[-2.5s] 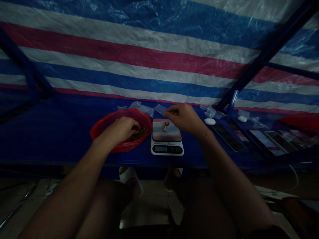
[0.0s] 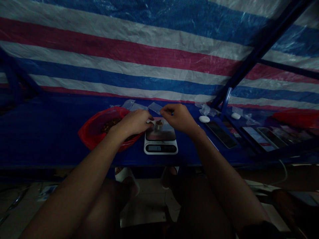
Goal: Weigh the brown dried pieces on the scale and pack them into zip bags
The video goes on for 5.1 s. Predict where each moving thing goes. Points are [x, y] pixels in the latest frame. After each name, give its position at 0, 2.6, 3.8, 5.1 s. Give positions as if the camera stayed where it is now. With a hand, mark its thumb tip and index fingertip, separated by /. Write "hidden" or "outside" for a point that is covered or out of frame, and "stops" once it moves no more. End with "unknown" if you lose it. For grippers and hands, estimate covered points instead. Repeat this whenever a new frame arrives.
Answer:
left hand: [153, 123]/[154, 121] [121, 131]/[124, 134] [122, 130]/[129, 130] [142, 123]/[147, 122]
right hand: [162, 112]/[159, 116] [129, 133]/[128, 132] [161, 118]/[157, 121] [162, 116]/[154, 119]

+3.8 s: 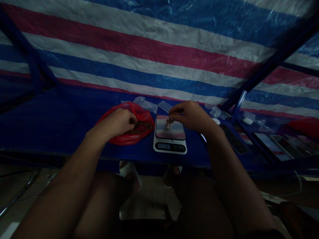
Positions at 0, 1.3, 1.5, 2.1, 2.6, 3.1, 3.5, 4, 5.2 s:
left hand: [132, 125]/[138, 126] [154, 120]/[158, 119] [164, 115]/[169, 113] [171, 118]/[176, 117] [171, 119]/[175, 117] [170, 121]/[175, 117] [170, 120]/[174, 117] stops
right hand: [172, 117]/[168, 119] [174, 115]/[166, 117] [175, 111]/[167, 112] [177, 110]/[172, 112] [184, 119]/[179, 121] [195, 135]/[194, 136] [181, 118]/[177, 118] [171, 117]/[168, 117] [178, 129]/[174, 133]

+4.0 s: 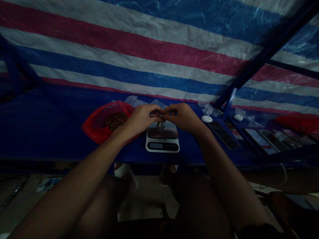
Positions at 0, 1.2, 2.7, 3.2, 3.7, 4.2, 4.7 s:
left hand: [161, 119]/[165, 114] [160, 120]/[164, 115] [161, 115]/[161, 110] [163, 115]/[161, 112] [162, 112]/[160, 111] [165, 109]/[162, 103] [165, 113]/[160, 111]
right hand: [163, 116]/[160, 117] [170, 128]/[167, 132] [164, 118]/[163, 118] [165, 115]/[163, 118] [166, 114]/[164, 117] [161, 111]/[160, 103] [166, 114]/[163, 116]

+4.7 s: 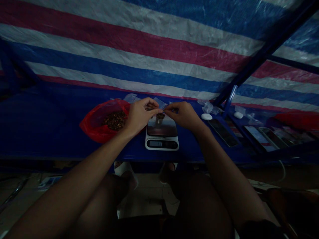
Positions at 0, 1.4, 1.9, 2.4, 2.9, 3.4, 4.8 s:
left hand: [164, 111]/[159, 108] [150, 116]/[154, 114] [155, 110]/[157, 107] [157, 112]/[160, 110] [155, 110]/[159, 110] [153, 128]/[151, 127] [149, 106]/[151, 106]
right hand: [165, 112]/[162, 114] [165, 113]/[160, 114] [169, 113]/[166, 116] [171, 121]/[167, 121] [163, 114]/[161, 113] [163, 112]/[161, 114] [171, 105]/[169, 107]

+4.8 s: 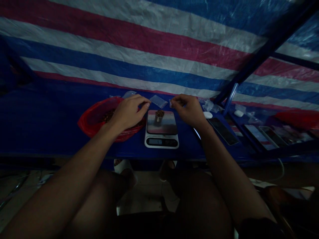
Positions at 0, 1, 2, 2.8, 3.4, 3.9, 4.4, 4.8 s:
small clear plastic cup: [159, 118] [159, 118] [159, 118] [159, 115] [161, 116] [161, 116] [163, 114] [162, 107]
small clear zip bag: [159, 102] [159, 102] [143, 96] [149, 113] [150, 113] [150, 117] [149, 114] [149, 111]
portion of brown dried pieces: [159, 114] [159, 114] [159, 114] [158, 113] [156, 115] [155, 116] [152, 114] [150, 111]
left hand: [149, 104]/[151, 104] [151, 105]/[162, 96] [151, 99]/[149, 90] [154, 119]/[155, 109] [156, 119]/[156, 116] [155, 125]/[155, 120] [153, 119]/[152, 118] [156, 117]/[157, 102]
right hand: [171, 102]/[170, 104] [174, 108]/[169, 104] [165, 119]/[162, 109] [158, 119]/[157, 113] [157, 119]/[154, 115] [157, 120]/[156, 116] [159, 117]/[155, 110] [157, 111]/[153, 102]

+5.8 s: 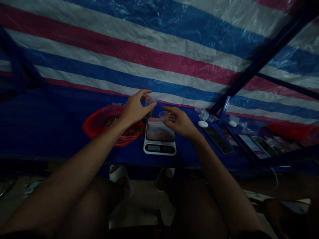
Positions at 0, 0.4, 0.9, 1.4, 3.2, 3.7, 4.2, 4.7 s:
small clear plastic cup: [164, 117] [164, 125] [159, 127] stops
small clear zip bag: [150, 105] [160, 105] [154, 114] stops
portion of brown dried pieces: [149, 113] [162, 110] [156, 115] stops
left hand: [155, 104]/[152, 92] [163, 105]/[159, 97] [134, 122]/[130, 123] [124, 128]/[128, 130] [151, 122]/[152, 125] [146, 116]/[146, 119] unknown
right hand: [162, 121]/[159, 109] [160, 128]/[157, 120] [164, 113]/[163, 109] [164, 114]/[163, 112] [167, 113]/[164, 111] [166, 113]/[164, 111] [163, 114]/[162, 112] [163, 115]/[161, 113]

